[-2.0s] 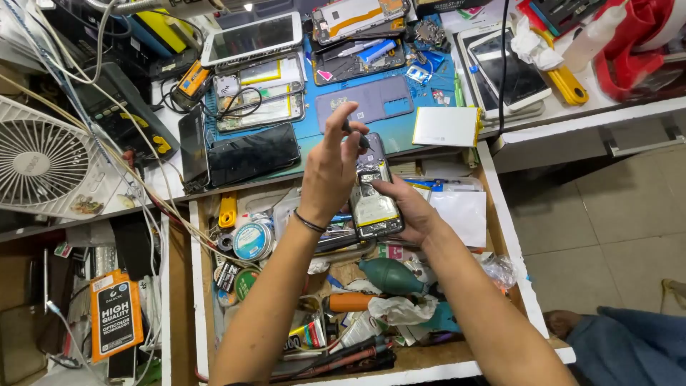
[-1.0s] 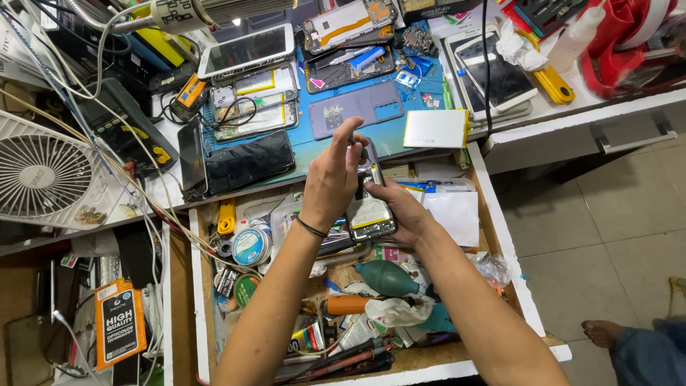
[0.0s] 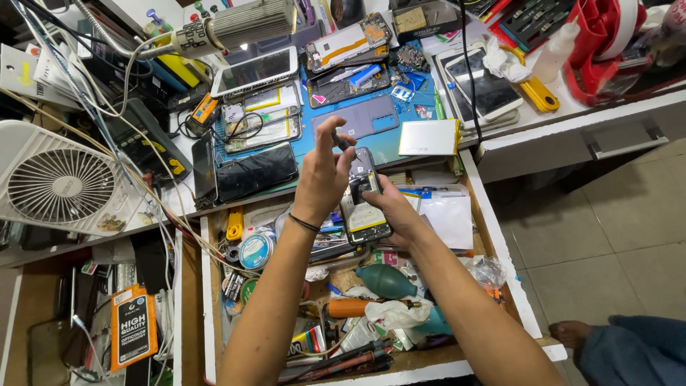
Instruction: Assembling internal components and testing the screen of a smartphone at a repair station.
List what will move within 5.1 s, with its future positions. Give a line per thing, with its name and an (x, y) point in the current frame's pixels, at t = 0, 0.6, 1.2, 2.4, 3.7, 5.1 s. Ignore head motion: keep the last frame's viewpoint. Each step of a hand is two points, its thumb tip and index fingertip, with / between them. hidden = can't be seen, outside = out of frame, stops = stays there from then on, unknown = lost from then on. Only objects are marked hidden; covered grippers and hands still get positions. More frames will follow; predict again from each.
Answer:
small dark precision screwdriver: (340, 144) (349, 136) (347, 130) (348, 133) (357, 149) (358, 148)
left hand: (351, 149)/(344, 122) (355, 140)/(349, 109) (355, 135)/(350, 104) (355, 137)/(353, 106) (365, 154)/(363, 120) (365, 154)/(363, 120)

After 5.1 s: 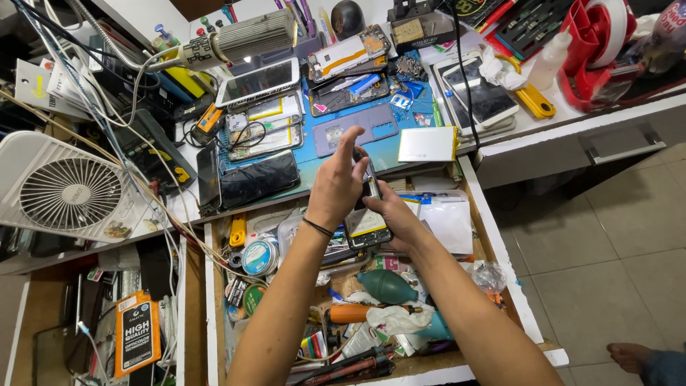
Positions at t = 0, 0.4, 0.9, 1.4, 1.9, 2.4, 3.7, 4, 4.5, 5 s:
small dark precision screwdriver: (358, 157) (358, 157) (358, 156) (359, 157) (356, 161) (325, 152) hidden hidden hidden hidden
left hand: (365, 162)/(363, 130) (364, 161)/(362, 129) (365, 162)/(363, 129) (366, 163)/(365, 132) (366, 162)/(362, 141) (341, 154)/(331, 121) (355, 226)/(349, 201) (347, 228)/(341, 205) (368, 235)/(355, 205) (348, 234)/(347, 211)
right hand: (362, 202)/(361, 184) (362, 202)/(360, 184) (363, 204)/(361, 185) (362, 204)/(361, 186) (361, 205)/(359, 185) (361, 204)/(359, 186) (383, 181)/(363, 173) (358, 197)/(363, 184) (344, 209)/(369, 177) (385, 179)/(349, 180)

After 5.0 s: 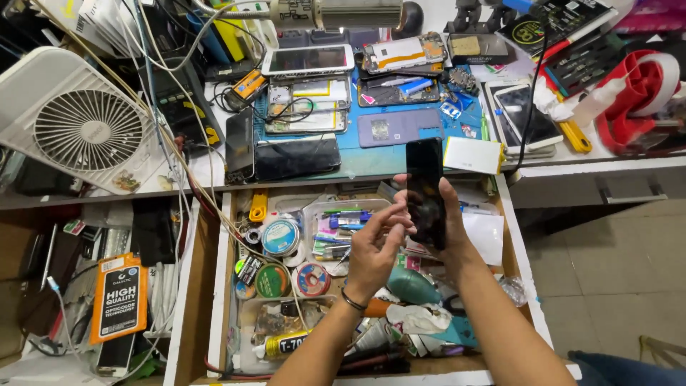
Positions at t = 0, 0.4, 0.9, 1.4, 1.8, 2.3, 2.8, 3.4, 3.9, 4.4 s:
black smartphone with open back: (426, 193) (428, 199) (430, 201) (431, 198) (437, 198) (439, 199) (441, 197) (444, 199) (442, 197) (448, 197)
left hand: (401, 226)/(403, 203) (379, 214)/(381, 194) (376, 215)/(379, 195) (405, 230)/(399, 201) (416, 250)/(438, 232) (399, 239)/(401, 197) (391, 230)/(398, 197) stops
right hand: (444, 179)/(397, 174) (457, 190)/(394, 180) (465, 190)/(389, 178) (466, 180)/(392, 170) (476, 182)/(397, 168) (478, 187)/(406, 172) (482, 184)/(404, 167) (481, 188)/(411, 176) (483, 186)/(414, 181) (488, 186)/(417, 176)

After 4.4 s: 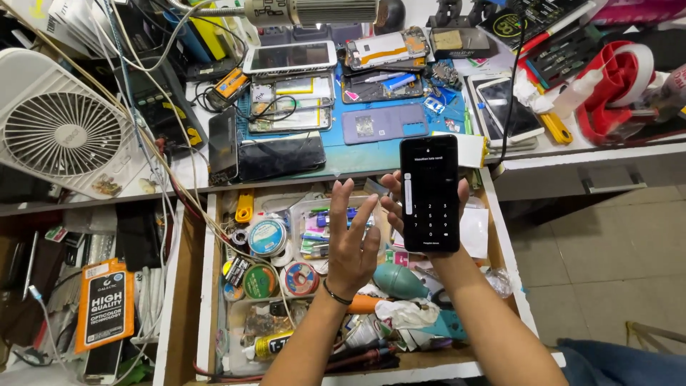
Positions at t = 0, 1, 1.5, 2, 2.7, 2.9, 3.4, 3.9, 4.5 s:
black smartphone with open back: (431, 193) (423, 196) (415, 198) (413, 202) (418, 202) stops
left hand: (373, 226)/(378, 197) (396, 226)/(388, 195) (395, 226)/(382, 190) (397, 233)/(381, 191) (400, 237)/(385, 192) (402, 242)/(393, 202) (404, 242)/(391, 199) (408, 244)/(393, 199) (400, 243)/(388, 199)
right hand: (470, 182)/(399, 173) (460, 183)/(388, 171) (453, 186)/(377, 178) (444, 189)/(373, 179) (451, 191)/(378, 179) stops

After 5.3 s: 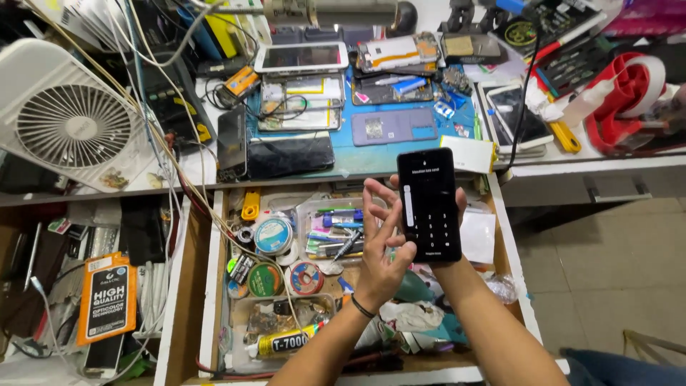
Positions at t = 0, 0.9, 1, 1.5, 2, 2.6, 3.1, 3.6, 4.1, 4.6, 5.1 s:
left hand: (410, 244)/(398, 200) (408, 240)/(393, 192) (405, 239)/(391, 192) (409, 242)/(393, 191) (411, 242)/(394, 192) (406, 243)/(390, 189) (409, 242)/(392, 190) (398, 229)/(392, 189) (395, 226)/(394, 186) stops
right hand: (462, 190)/(391, 176) (457, 191)/(385, 180) (455, 190)/(383, 179) (456, 187)/(384, 177) (456, 188)/(385, 179) (451, 185)/(381, 178) (453, 185)/(384, 179) (447, 182)/(385, 173) (453, 187)/(386, 177) stops

